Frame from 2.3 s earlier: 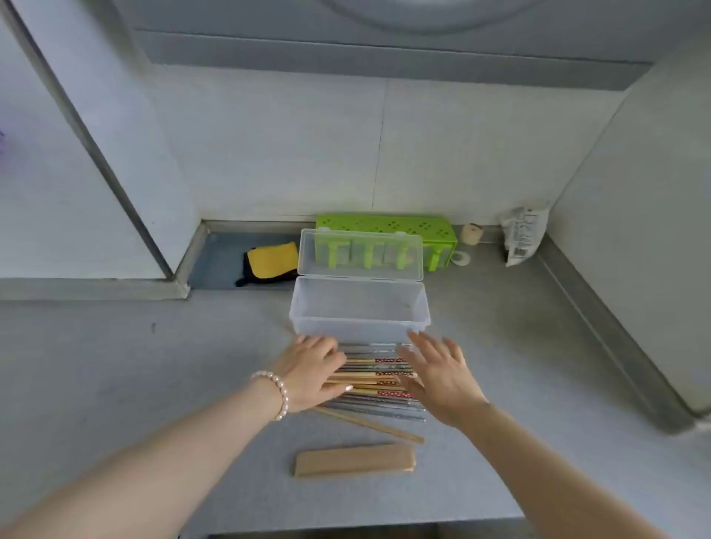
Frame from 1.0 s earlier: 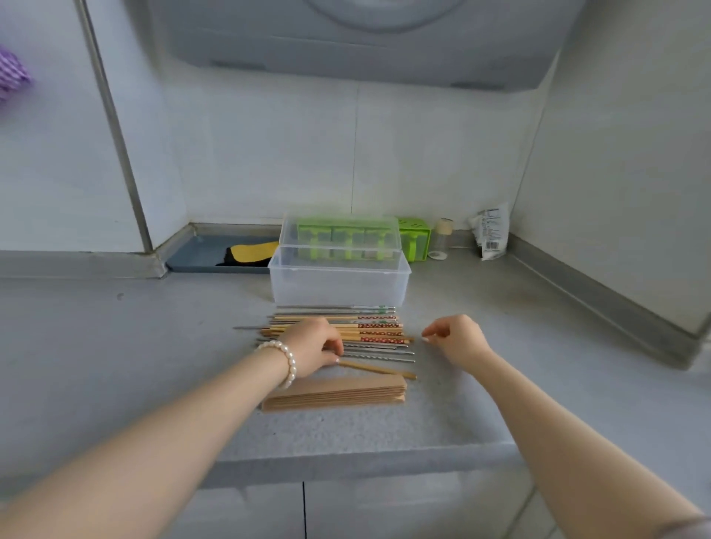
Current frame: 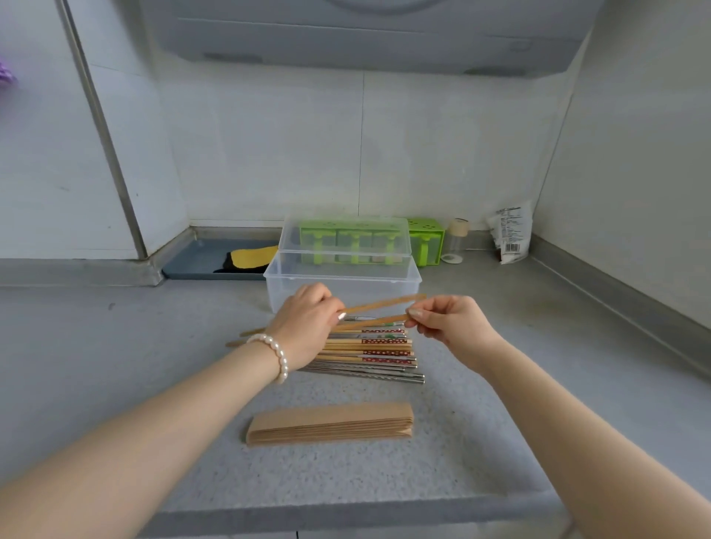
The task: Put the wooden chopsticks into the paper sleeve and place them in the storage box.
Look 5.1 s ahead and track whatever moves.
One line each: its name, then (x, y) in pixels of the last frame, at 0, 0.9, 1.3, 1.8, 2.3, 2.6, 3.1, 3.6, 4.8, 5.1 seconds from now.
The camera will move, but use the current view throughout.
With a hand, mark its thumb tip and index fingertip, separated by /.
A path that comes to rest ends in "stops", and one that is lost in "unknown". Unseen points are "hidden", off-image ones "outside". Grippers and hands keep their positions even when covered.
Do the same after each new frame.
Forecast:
wooden chopstick: (333, 315) (317, 309) (314, 320) (324, 308) (330, 320) (361, 305) (419, 302) (418, 309) (419, 307) (420, 287)
wooden chopstick: hidden hidden hidden hidden hidden hidden (413, 292) (408, 300) (406, 295) (384, 270)
wooden chopstick: hidden hidden hidden hidden hidden hidden (414, 300) (412, 307) (411, 296) (381, 272)
left hand: (341, 308)/(337, 312) (322, 310)/(309, 325) (329, 316)/(314, 329) (350, 333)/(332, 308) (317, 306)/(332, 307) (363, 286)/(367, 282) (427, 276)/(395, 250) (440, 258)/(444, 254) (418, 227)/(419, 228) (376, 233)/(375, 241)
right hand: (410, 313)/(408, 317) (400, 347)/(396, 339) (401, 350)/(402, 346) (404, 332)/(408, 337) (431, 334)/(409, 307) (361, 330)/(364, 325) (383, 311)/(399, 339) (377, 323)/(393, 337) (412, 295)/(386, 320) (409, 284)/(403, 313)

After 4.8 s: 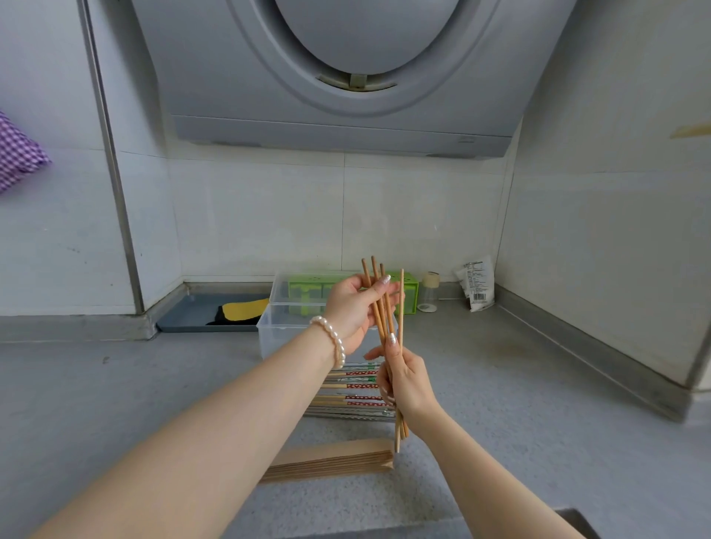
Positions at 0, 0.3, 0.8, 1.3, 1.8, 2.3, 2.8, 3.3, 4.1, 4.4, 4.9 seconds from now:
brown paper sleeve: (329, 451) (329, 451) (329, 451) (329, 451) (329, 451) (321, 457) (314, 451) (311, 420) (288, 424) (280, 438) (275, 452)
wooden chopstick: (391, 345) (391, 330) (375, 338) (360, 374) (361, 424) (349, 442) (374, 455) (374, 455) (374, 455) (374, 455) (382, 452)
light wooden chopstick: (400, 358) (406, 347) (381, 337) (372, 368) (371, 425) (359, 447) (376, 459) stops
wooden chopstick: (383, 339) (364, 318) (329, 380) (329, 383) (315, 392) (315, 392) (315, 392) hidden hidden hidden hidden
wooden chopstick: (388, 339) (362, 320) (329, 384) (329, 385) (317, 396) (317, 396) (317, 396) hidden hidden hidden hidden
left hand: (391, 281)/(391, 283) (357, 287)/(356, 293) (273, 366)/(274, 366) (276, 362)/(281, 373) (317, 431)/(314, 418) (314, 458)/(318, 439) (307, 443)/(311, 429) (341, 430)/(340, 385) (349, 406)/(350, 388) (341, 419)/(337, 406) (340, 437)/(330, 426)
right hand: (388, 338)/(367, 361) (386, 329)/(381, 355) (379, 338)/(400, 358) (364, 377)/(397, 387) (348, 410)/(355, 414) (360, 422)/(364, 422) (360, 447)/(366, 439) (353, 406)/(361, 410) (349, 366)/(359, 379) (381, 408)/(384, 405) (391, 444)/(392, 439)

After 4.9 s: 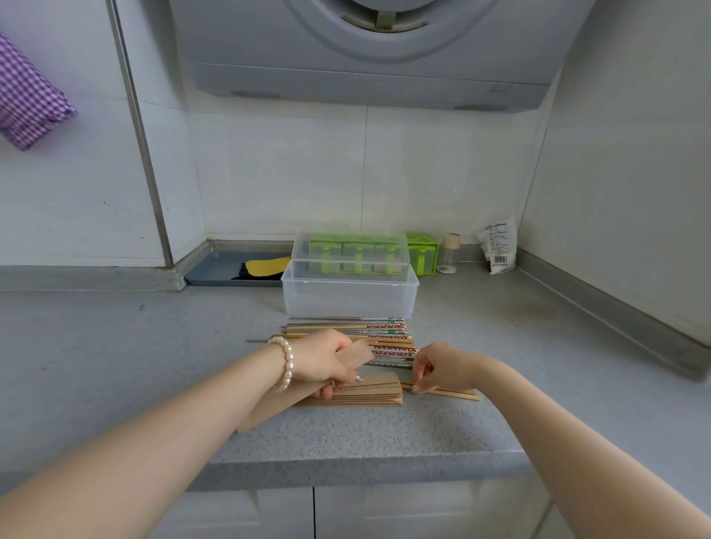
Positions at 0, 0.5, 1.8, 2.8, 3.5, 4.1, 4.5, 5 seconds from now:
brown paper sleeve: (304, 389) (290, 367) (293, 366) (306, 358) (304, 357) (305, 364) (303, 365) (289, 365)
wooden chopstick: (409, 387) (389, 309) (397, 333) (325, 355) (345, 343) (352, 354) (353, 354) (342, 342)
left hand: (365, 378)/(355, 369) (347, 343)/(346, 336) (347, 337)/(348, 356) (370, 327)/(372, 347) (359, 327)/(359, 348) (353, 354)/(355, 356) (359, 353)/(358, 358) (344, 344)/(348, 346)
right hand: (411, 388)/(411, 384) (448, 322)/(442, 316) (459, 325)/(450, 316) (371, 335)/(352, 304) (398, 320)/(398, 328) (404, 333)/(406, 341) (405, 332)/(404, 339) (423, 389)/(424, 383)

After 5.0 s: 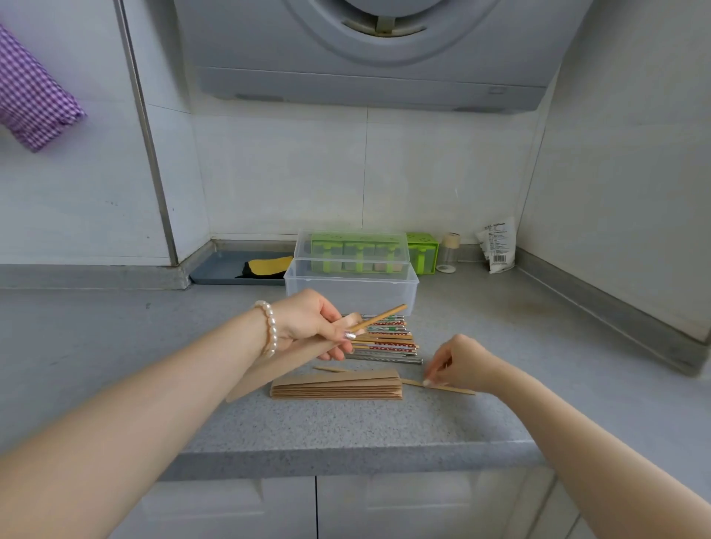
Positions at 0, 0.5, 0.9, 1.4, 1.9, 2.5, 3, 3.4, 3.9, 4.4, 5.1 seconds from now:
brown paper sleeve: (292, 359) (277, 353) (272, 347) (270, 353) (292, 355) (286, 352) (294, 354) (301, 325) (349, 242) (328, 279) (332, 295)
wooden chopstick: (344, 331) (336, 333) (336, 332) (340, 340) (357, 342) (346, 325) (342, 333) (351, 329) (385, 256) (358, 292) (355, 305)
light wooden chopstick: (402, 381) (415, 301) (409, 314) (401, 318) (367, 335) (369, 314) (347, 328) (354, 325) (387, 253) (360, 290) (359, 304)
left hand: (346, 338)/(350, 340) (335, 344)/(341, 342) (335, 346)/(340, 338) (331, 352)/(334, 346) (359, 351)/(365, 347) (342, 339)/(348, 336) (343, 344)/(349, 344) (358, 339)/(357, 335) (317, 300)/(318, 298) (323, 330)/(325, 331) (345, 388)/(345, 367)
right hand: (423, 383)/(423, 378) (462, 323)/(460, 326) (475, 309)/(469, 302) (462, 304)/(457, 299) (420, 323)/(408, 317) (443, 280)/(422, 289) (409, 304)/(395, 318) (412, 310)/(410, 311) (431, 244)/(432, 247) (395, 260)/(407, 272) (391, 338)/(391, 338)

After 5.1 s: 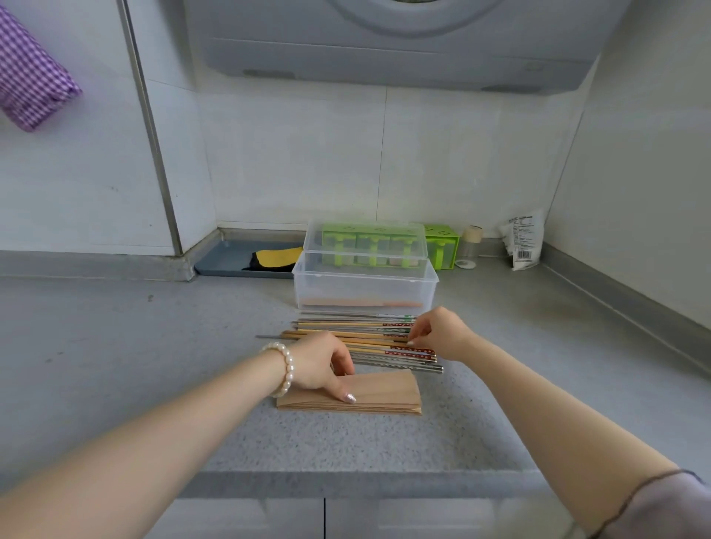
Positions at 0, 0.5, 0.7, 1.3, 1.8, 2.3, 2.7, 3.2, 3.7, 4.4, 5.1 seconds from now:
brown paper sleeve: (351, 388) (351, 384) (351, 383) (352, 378) (350, 377) (346, 355) (338, 348) (337, 337) (304, 363) (311, 367) (302, 369)
wooden chopstick: (355, 338) (353, 339) (353, 339) (393, 283) (355, 328) (373, 265) (379, 265) (400, 318) (439, 310) (435, 308) (433, 312)
left hand: (358, 399)/(358, 375) (358, 394)/(361, 367) (356, 393)/(360, 367) (356, 381)/(363, 360) (354, 380)/(360, 361) (379, 355)/(376, 359) (396, 336)/(388, 347) (368, 340)/(364, 306) (350, 321)/(358, 308) (353, 316)/(360, 313) (353, 309)/(352, 317)
right hand: (407, 342)/(408, 342) (408, 343)/(407, 341) (408, 339)/(409, 341) (426, 330)/(421, 333) (397, 368)/(399, 366) (392, 340)/(394, 340) (402, 341)/(398, 339) (464, 303)/(468, 321) (506, 300)/(517, 306) (503, 295)/(513, 295) (495, 292)/(504, 287)

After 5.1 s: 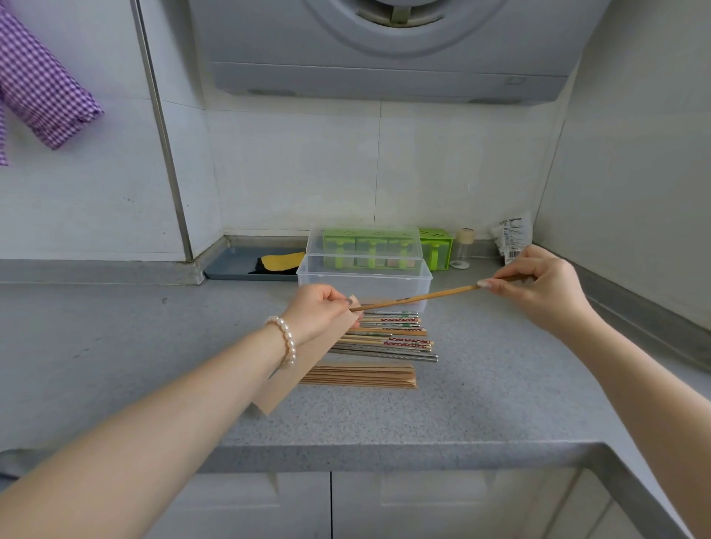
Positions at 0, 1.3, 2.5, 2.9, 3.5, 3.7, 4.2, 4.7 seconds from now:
brown paper sleeve: (309, 356) (313, 352) (283, 352) (281, 355) (283, 355) (284, 353) (301, 357) (299, 356)
wooden chopstick: (422, 297) (346, 336) (337, 329) (338, 336) (342, 336) (344, 336) (365, 339) (361, 340)
wooden chopstick: (367, 331) hidden (361, 330) (367, 313) (424, 303) (429, 308) (397, 322) (364, 333)
left hand: (353, 302)/(353, 309) (371, 318)/(367, 323) (327, 340)/(332, 334) (325, 346)/(331, 340) (336, 346)/(340, 339) (337, 346)/(342, 339) (356, 350)/(360, 344) (353, 350)/(359, 343)
right hand: (479, 283)/(488, 278) (399, 308)/(391, 298) (410, 334)/(408, 331) (424, 318)/(423, 320) (528, 295)/(513, 289) (530, 299)/(515, 291) (471, 304)/(465, 289) (433, 313)/(424, 301)

